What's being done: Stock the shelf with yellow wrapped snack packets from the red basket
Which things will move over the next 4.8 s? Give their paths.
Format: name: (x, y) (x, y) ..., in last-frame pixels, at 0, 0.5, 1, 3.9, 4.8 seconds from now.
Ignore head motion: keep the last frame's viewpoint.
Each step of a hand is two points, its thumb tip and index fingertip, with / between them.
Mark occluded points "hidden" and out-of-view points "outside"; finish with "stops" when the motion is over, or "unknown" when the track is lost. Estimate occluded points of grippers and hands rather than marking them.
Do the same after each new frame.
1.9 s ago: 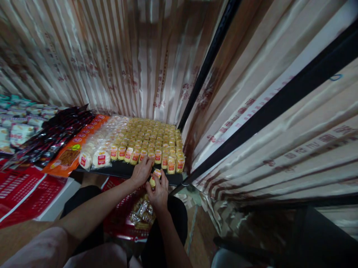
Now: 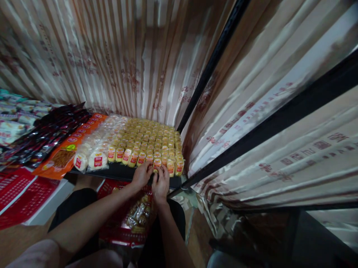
yellow wrapped snack packet: hidden hidden hidden (130, 202) (150, 185)
left hand: (152, 168)/(153, 166) (150, 169)/(152, 162) (151, 171)/(153, 162) (120, 217)/(127, 208) (145, 183)/(148, 172)

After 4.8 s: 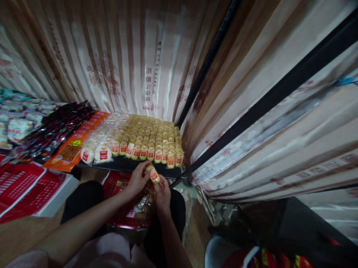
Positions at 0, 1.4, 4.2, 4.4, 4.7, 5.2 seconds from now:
yellow wrapped snack packet: (153, 174) (167, 160) stops
yellow wrapped snack packet: hidden hidden (130, 197) (131, 192) (137, 191) (151, 186)
left hand: (149, 172)/(151, 163) (160, 170)/(166, 162) (124, 194)/(126, 194) (124, 191)/(127, 189) (135, 191)/(136, 188) (150, 183)/(152, 176)
right hand: (155, 181)/(158, 175) (166, 173)/(166, 162) unknown

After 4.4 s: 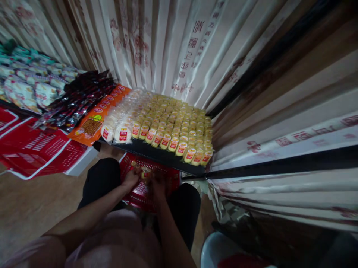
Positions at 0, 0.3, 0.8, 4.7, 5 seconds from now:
yellow wrapped snack packet: (145, 175) (152, 178) (169, 179) (206, 164) (206, 164)
left hand: (139, 175)/(142, 173) (151, 180)/(153, 176) (172, 179)/(174, 171) (154, 182)/(155, 179) (155, 184)/(157, 176)

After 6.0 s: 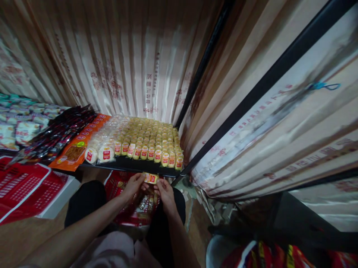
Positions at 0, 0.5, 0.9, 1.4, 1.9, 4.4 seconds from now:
yellow wrapped snack packet: (151, 179) (160, 173) (172, 166) stops
left hand: (148, 174)/(148, 178) (160, 171)/(158, 167) (171, 166)/(173, 159) (173, 162)/(176, 157) (171, 170)/(174, 164) (135, 185)/(135, 189)
right hand: (158, 179)/(157, 181) (163, 179)/(163, 181) (171, 179)/(171, 172) (172, 177)/(172, 167) (172, 176)/(173, 166) (135, 194)/(134, 190)

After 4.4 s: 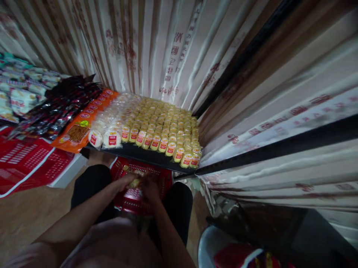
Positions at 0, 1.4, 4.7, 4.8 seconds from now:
yellow wrapped snack packet: (135, 182) (169, 153) stops
left hand: (141, 176)/(141, 179) (170, 160)/(173, 151) (140, 180)/(143, 173) (139, 180)/(141, 172)
right hand: (141, 184)/(141, 179) (172, 177)/(174, 167) (151, 177)/(151, 172) (151, 177)/(151, 172)

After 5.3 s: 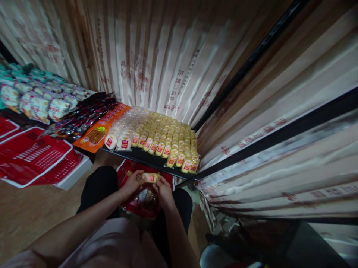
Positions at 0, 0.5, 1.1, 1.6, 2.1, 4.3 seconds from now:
yellow wrapped snack packet: (150, 178) (150, 176) (164, 155) (167, 154) (168, 154) hidden
left hand: (147, 179)/(144, 173) (149, 176)/(147, 173) (163, 156)/(165, 150) (166, 153)/(170, 146) (165, 155)/(165, 155) (120, 101)/(128, 105)
right hand: (155, 178)/(156, 175) (156, 176)/(156, 175) (162, 170)/(163, 161) (164, 167)/(166, 158) (163, 167)/(165, 157) (118, 148)/(118, 136)

